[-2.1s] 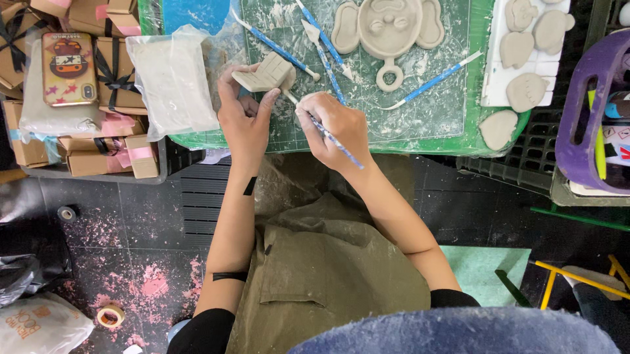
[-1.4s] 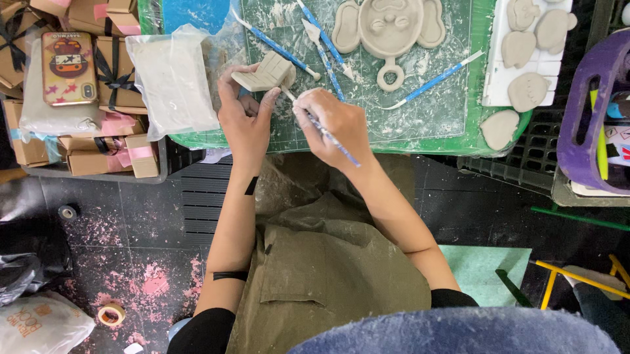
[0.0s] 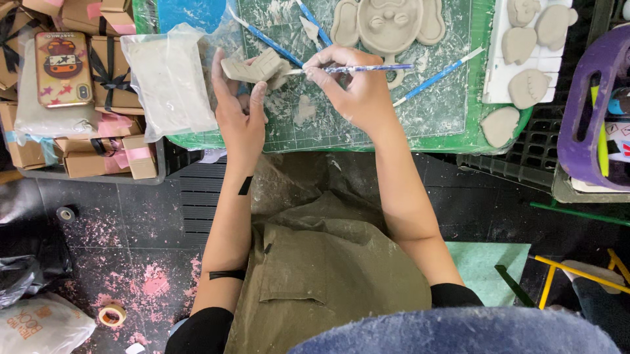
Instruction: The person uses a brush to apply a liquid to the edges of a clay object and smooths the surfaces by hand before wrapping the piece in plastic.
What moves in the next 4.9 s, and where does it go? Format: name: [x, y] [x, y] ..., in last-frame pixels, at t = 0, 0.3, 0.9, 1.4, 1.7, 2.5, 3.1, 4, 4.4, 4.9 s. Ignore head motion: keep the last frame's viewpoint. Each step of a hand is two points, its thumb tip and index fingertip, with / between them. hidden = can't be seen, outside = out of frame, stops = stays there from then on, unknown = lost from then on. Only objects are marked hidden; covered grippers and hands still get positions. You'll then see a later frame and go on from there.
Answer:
small gray clay chair: [258, 70] [259, 69] [259, 69] [261, 76] [268, 86] [265, 94] [263, 101] [277, 98] [280, 98] [274, 92]
purple speckled paintbrush: [346, 69] [344, 79] [328, 104] [357, 85] [352, 83] [358, 81] [365, 110] [377, 98] [353, 110] [394, 93]
left hand: [260, 81]/[218, 54] [258, 81]/[221, 51] [257, 81]/[225, 56] [252, 84]/[237, 60] [258, 90]/[249, 63] [253, 101]/[251, 64] [255, 109]/[254, 68] [271, 108]/[253, 79] [274, 103]/[258, 77] [267, 99]/[249, 74]
right hand: [312, 73]/[313, 69] [313, 70]/[313, 71] [300, 89]/[302, 85] [324, 86]/[324, 80] [324, 85]/[323, 80] [331, 83]/[331, 80] [333, 108]/[330, 103] [347, 96]/[347, 98] [314, 99]/[314, 98] [358, 90]/[362, 93]

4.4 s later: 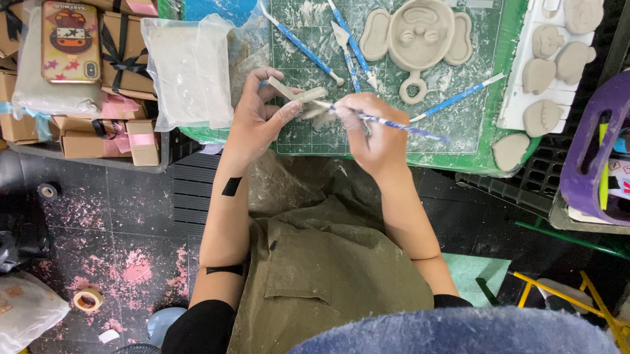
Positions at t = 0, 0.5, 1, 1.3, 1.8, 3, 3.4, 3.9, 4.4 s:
small gray clay chair: [301, 98] [295, 91] [295, 89] [296, 89] stops
purple speckled paintbrush: [380, 120] [421, 106] [409, 88] [395, 87] [391, 86] [371, 122] [395, 100] [400, 91] [384, 75]
right hand: [341, 105]/[342, 104] [384, 99]/[387, 102] [381, 85]/[377, 94] [368, 89]/[366, 95] [363, 88]/[360, 97] [340, 118]/[344, 113] [363, 104]/[361, 110] [377, 97]/[375, 94] [351, 77]/[355, 80]

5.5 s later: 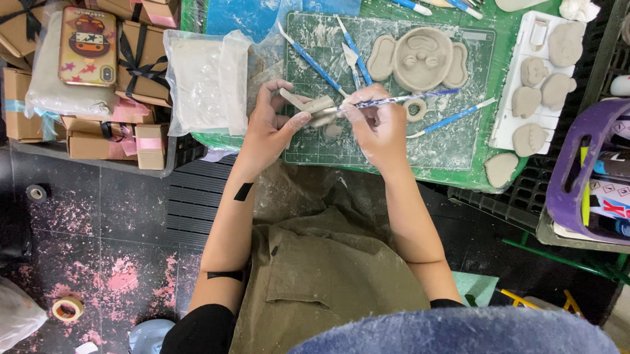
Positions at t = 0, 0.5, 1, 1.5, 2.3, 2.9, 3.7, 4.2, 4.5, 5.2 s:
purple speckled paintbrush: [388, 100] [409, 104] [404, 108] [413, 106] [410, 101] [383, 159] [385, 154] [407, 145] [376, 143] [413, 115]
left hand: [304, 114]/[289, 83] [306, 116]/[290, 85] [309, 123]/[293, 92] [309, 123]/[293, 93] [309, 124]/[291, 93] [310, 125]/[288, 98] [310, 126]/[289, 98] [302, 120]/[294, 91] stops
right hand: [347, 107]/[351, 103] [372, 102]/[378, 103] [359, 113]/[367, 110] [375, 106]/[382, 106] [376, 103]/[382, 105] [351, 134]/[357, 142] [354, 129]/[355, 137] [376, 133]/[385, 129] [365, 136]/[357, 127] [419, 125]/[403, 115]

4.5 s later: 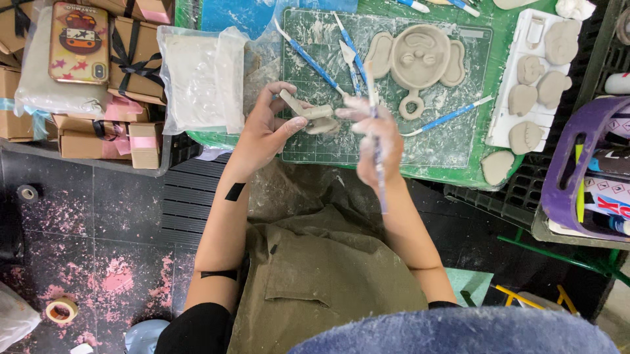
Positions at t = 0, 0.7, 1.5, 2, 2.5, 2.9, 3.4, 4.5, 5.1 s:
small gray clay chair: [310, 112] [308, 111] [308, 112] [308, 111] [313, 113] [312, 113] [314, 112] [300, 99] [306, 102]
purple speckled paintbrush: [376, 141] [414, 113] [404, 136] [401, 118] [395, 115] [400, 118] [401, 119] [384, 103] [391, 99]
left hand: [301, 119]/[293, 88] [297, 118]/[292, 86] [307, 118]/[292, 96] [311, 120]/[288, 93] [318, 123]/[291, 91] [319, 120]/[293, 91] [320, 123]/[292, 94] [299, 101]/[292, 79] [305, 102]/[302, 83]
right hand: [365, 134]/[358, 125] [420, 123]/[403, 113] [361, 127]/[369, 122] [356, 116]/[361, 114] [349, 117]/[353, 111] [355, 119]/[357, 113] [362, 118]/[361, 112] [348, 103]/[347, 101] [357, 103]/[354, 102]

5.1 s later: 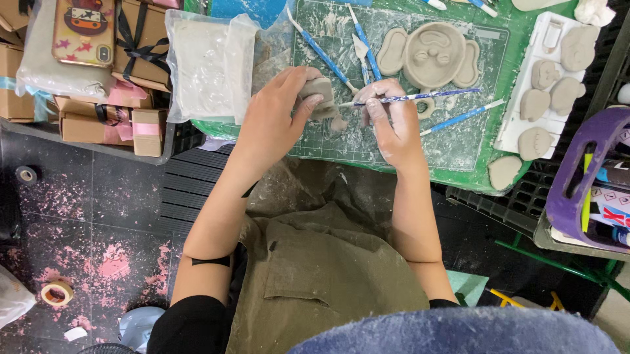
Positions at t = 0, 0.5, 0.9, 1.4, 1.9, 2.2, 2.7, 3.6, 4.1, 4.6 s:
small gray clay chair: [318, 96] [321, 95] [320, 89] [321, 88] [320, 84] [324, 84] [331, 86] [334, 85] stops
purple speckled paintbrush: [406, 97] [405, 93] [397, 96] [408, 97] [386, 140] [412, 110] [414, 91] [424, 100] [417, 95] [412, 98]
left hand: [317, 97]/[315, 76] [320, 96]/[319, 73] [322, 89]/[318, 69] [318, 89]/[318, 65] [323, 86]/[315, 66] [330, 87]/[321, 68] [338, 91]/[326, 70] [340, 91]/[330, 73] [341, 95]/[334, 74] [341, 89]/[333, 67]
right hand: [370, 100]/[367, 98] [366, 97]/[363, 98] [360, 98]/[362, 93] [378, 92]/[378, 90] [352, 117]/[352, 114] [375, 100]/[372, 102] [378, 85]/[375, 87] [378, 101]/[375, 95] [376, 104]/[375, 99] [369, 106]/[370, 100]

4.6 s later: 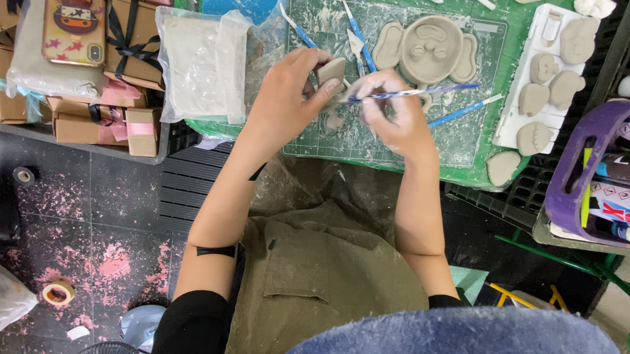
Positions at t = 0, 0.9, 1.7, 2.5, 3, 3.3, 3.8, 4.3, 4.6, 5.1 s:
small gray clay chair: [333, 79] [319, 83] [316, 78] [310, 86] [319, 77] [316, 77] [319, 78] [321, 78] [323, 75] [314, 68]
purple speckled paintbrush: [409, 92] [429, 94] [426, 119] [448, 139] [444, 142] [443, 143] [443, 144] [401, 141] [372, 101] [355, 85]
left hand: [337, 84]/[328, 61] [318, 80]/[314, 63] [293, 96]/[304, 82] [321, 104]/[302, 61] [315, 96]/[325, 54] [314, 99]/[322, 53] [316, 96]/[325, 57] [315, 93]/[327, 63] [309, 89]/[329, 63] [319, 115]/[319, 85]
right hand: [365, 101]/[367, 95] [403, 91]/[406, 83] [402, 110]/[407, 102] [425, 129]/[429, 123] [420, 133]/[424, 127] [418, 133]/[422, 127] [418, 135]/[422, 129] [385, 127]/[375, 119] [353, 104]/[359, 83] [336, 87]/[349, 70]

